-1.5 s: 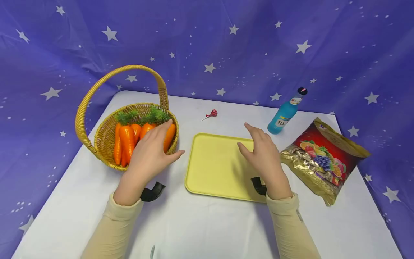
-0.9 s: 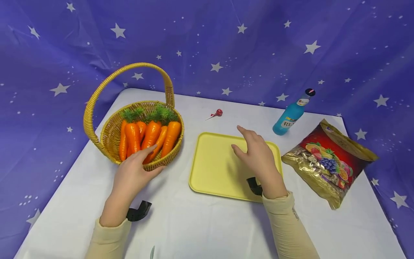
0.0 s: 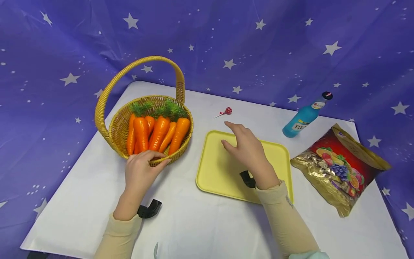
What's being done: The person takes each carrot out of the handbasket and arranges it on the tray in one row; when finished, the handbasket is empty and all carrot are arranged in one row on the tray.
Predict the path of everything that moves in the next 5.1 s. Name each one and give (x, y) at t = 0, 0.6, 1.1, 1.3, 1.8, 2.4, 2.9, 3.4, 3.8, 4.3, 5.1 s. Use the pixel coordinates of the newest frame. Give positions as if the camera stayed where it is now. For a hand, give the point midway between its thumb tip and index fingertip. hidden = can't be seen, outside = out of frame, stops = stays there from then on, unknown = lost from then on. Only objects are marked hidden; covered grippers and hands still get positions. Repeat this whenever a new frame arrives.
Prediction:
orange carrot with green top: (179, 135) (179, 135) (179, 135) (176, 140) (175, 143) (173, 145) (172, 141) (174, 137) (174, 133) (180, 128) (206, 136)
right hand: (222, 132) (187, 123) (177, 122) (174, 122) (171, 123) (172, 128) (170, 124) (170, 121) (172, 114) (178, 108) (206, 118)

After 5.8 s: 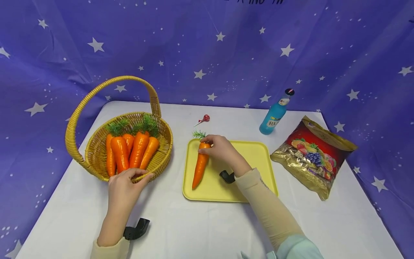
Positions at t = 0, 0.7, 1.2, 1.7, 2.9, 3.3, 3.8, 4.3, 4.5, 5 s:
orange carrot with green top: (201, 164) (192, 168) (191, 169) (192, 174) stops
right hand: (198, 146) (186, 151) (185, 151) (186, 146) (146, 144) (143, 143) (141, 144) (137, 140) (136, 141) (130, 142)

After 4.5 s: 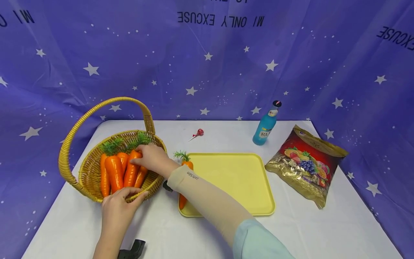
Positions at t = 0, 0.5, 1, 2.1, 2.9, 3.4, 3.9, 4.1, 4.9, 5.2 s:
orange carrot with green top: (132, 168) (131, 170) (131, 170) (146, 157) (196, 174) (197, 186) stops
right hand: (130, 157) (125, 158) (124, 158) (145, 137) (194, 155) (195, 167) (193, 170) (193, 170) (196, 161) (184, 154)

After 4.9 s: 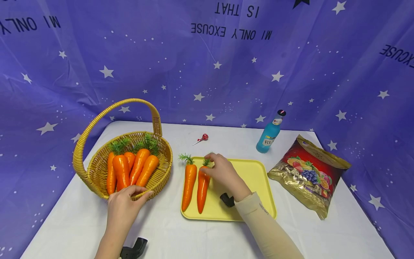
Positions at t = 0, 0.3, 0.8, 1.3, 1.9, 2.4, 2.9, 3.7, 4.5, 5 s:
orange carrot with green top: (148, 170) (148, 170) (148, 170) (148, 170) (146, 171) (145, 174) (145, 175) (145, 173) (148, 164) (169, 158)
right hand: (201, 164) (190, 157) (160, 154) (149, 159) (147, 158) (146, 158) (144, 162) (143, 160) (148, 146) (168, 141)

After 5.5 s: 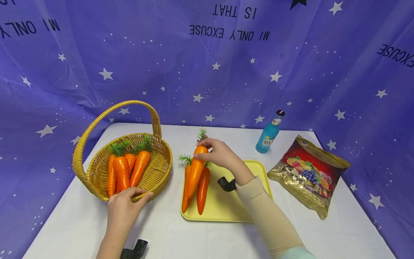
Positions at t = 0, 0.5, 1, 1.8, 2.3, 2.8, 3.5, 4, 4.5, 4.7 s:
orange carrot with green top: (197, 170) (215, 184) (215, 189) (213, 190) (214, 189) (208, 181) stops
right hand: (195, 152) (211, 167) (212, 174) (208, 173) (208, 173) (205, 162) (161, 158) (144, 155) stops

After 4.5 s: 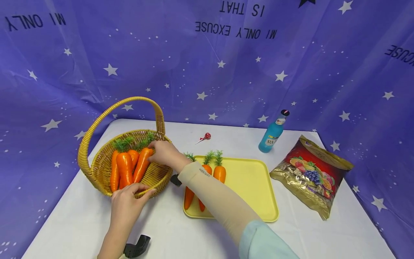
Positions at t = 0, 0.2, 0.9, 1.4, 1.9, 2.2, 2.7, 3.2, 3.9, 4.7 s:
orange carrot with green top: (142, 165) (142, 165) (142, 164) (141, 165) (140, 167) (140, 168) (139, 168) (141, 164) (147, 153) (199, 153)
right hand: (145, 154) (145, 153) (144, 154) (140, 154) (140, 156) (139, 158) (136, 158) (140, 149) (151, 135) (205, 135)

